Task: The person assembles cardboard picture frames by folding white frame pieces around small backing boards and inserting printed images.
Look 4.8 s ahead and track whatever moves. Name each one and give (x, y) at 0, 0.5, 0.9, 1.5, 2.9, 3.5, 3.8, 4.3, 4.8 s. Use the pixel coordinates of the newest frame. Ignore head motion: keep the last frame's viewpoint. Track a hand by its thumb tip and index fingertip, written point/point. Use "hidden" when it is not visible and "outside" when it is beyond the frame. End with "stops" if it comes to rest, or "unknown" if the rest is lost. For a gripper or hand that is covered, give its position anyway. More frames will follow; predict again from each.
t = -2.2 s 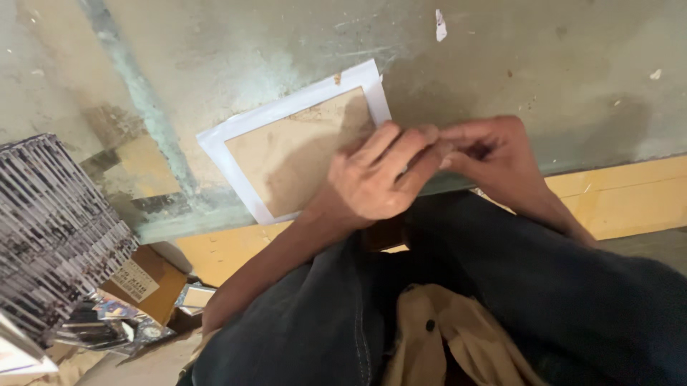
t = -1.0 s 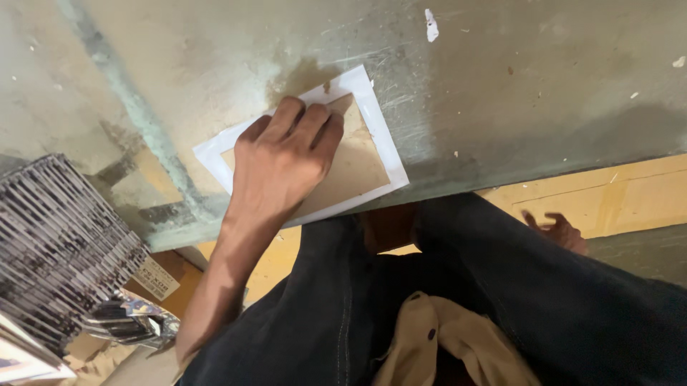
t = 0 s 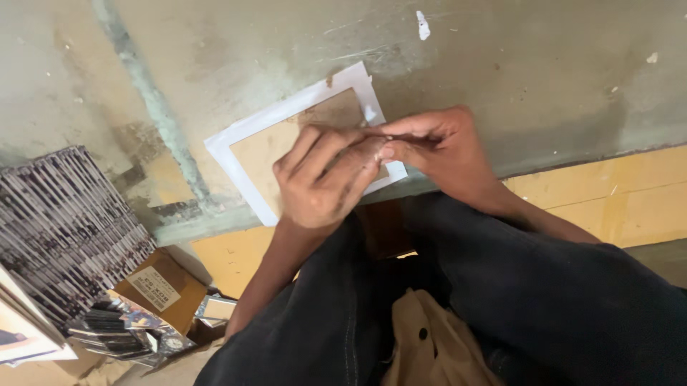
left hand: (378, 156)/(374, 142) (390, 177)/(380, 157) (443, 184)/(435, 176) (426, 181)/(442, 139) (267, 162)/(254, 168) (210, 226)/(194, 218) (212, 210)/(194, 198) (349, 165)/(343, 118) (356, 143)/(334, 94)
right hand: (381, 147)/(370, 130) (432, 152)/(423, 156) (471, 172)/(462, 165) (454, 148)/(448, 128) (531, 144)/(555, 129) (326, 62)/(333, 57) (418, 6)/outside (684, 211)/(673, 193) (556, 185)/(664, 169)

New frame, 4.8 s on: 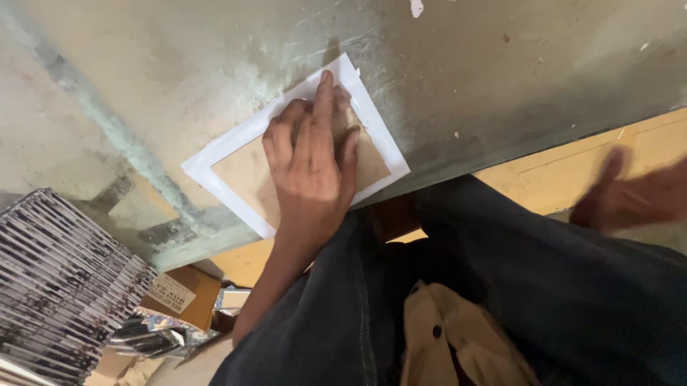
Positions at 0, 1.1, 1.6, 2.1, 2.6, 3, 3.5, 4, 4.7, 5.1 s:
left hand: (352, 134)/(322, 83) (355, 109)/(330, 54) (351, 103)/(335, 51) (348, 108)/(335, 52) (348, 118)/(339, 65) (375, 151)/(348, 102) (359, 146)/(358, 103) (359, 133)/(359, 106) (251, 295)/(242, 293) (281, 268)/(275, 266)
right hand: (572, 154)/outside (352, 160)/(392, 41) (354, 158)/(393, 38) (358, 164)/(392, 44) (357, 166)/(395, 42) (358, 166)/(392, 46) (359, 170)/(390, 46) (359, 168)/(392, 48) (368, 145)/(344, 106) (358, 118)/(369, 109)

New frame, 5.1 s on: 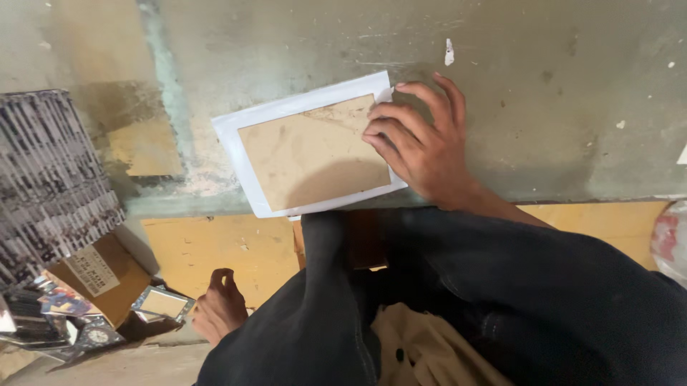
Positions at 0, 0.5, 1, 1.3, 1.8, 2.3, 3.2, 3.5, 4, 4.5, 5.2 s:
white-bordered cardboard backing board: (316, 149) (316, 149) (316, 149) (316, 149) (316, 149) (294, 137) (343, 154) (344, 116) (345, 126) (343, 124) (368, 151)
left hand: (232, 279)/(225, 277) (298, 201)/(224, 147) (406, 189)/(348, 98) (409, 182)/(344, 93) (360, 180)/(320, 101) (282, 113)/(244, 90) (326, 155)/(336, 98) (297, 97)/(323, 55) (303, 121)/(323, 78) (303, 113)/(277, 71) (302, 146)/(315, 55)
right hand: (366, 138)/(378, 132) (393, 175)/(465, 99) (366, 139)/(447, 78) (374, 174)/(445, 86) (352, 158)/(444, 83) (332, 188)/(401, 81) (375, 140)/(370, 102) (379, 93)/(373, 57) (365, 130)/(363, 72) (352, 163)/(403, 56) (417, 165)/(414, 147)

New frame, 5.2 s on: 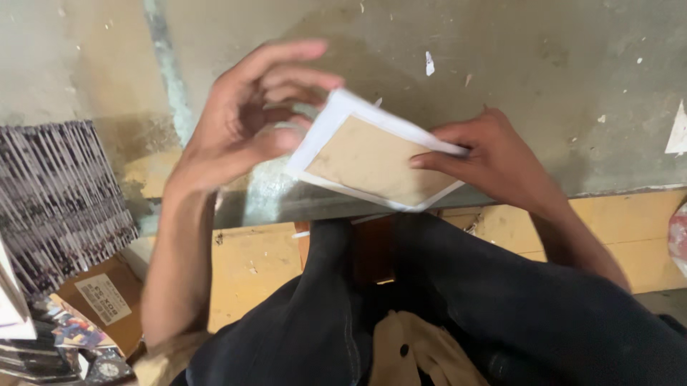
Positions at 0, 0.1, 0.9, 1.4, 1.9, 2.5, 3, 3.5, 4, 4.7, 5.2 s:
white-bordered cardboard backing board: (376, 155) (370, 170) (380, 149) (382, 154) (381, 112) (385, 153) (386, 158) (383, 159) (384, 156) (374, 166) (375, 163)
left hand: (307, 140)/(319, 58) (360, 158)/(387, 95) (294, 162)/(306, 118) (370, 138)/(329, 147) (340, 85)/(365, 80) (325, 85)/(337, 127) (351, 98)/(349, 125) (337, 94)/(356, 126) (333, 116)/(352, 90) (354, 137)/(356, 103) (371, 154)/(372, 119)
right hand: (422, 166)/(419, 149) (399, 164)/(397, 148) (437, 146)/(452, 100) (395, 192)/(440, 98) (446, 118)/(426, 133) (443, 86)/(422, 106) (426, 103)/(418, 99) (422, 98)/(414, 97) (424, 98)/(416, 96) (404, 118)/(397, 104) (377, 172)/(376, 109)

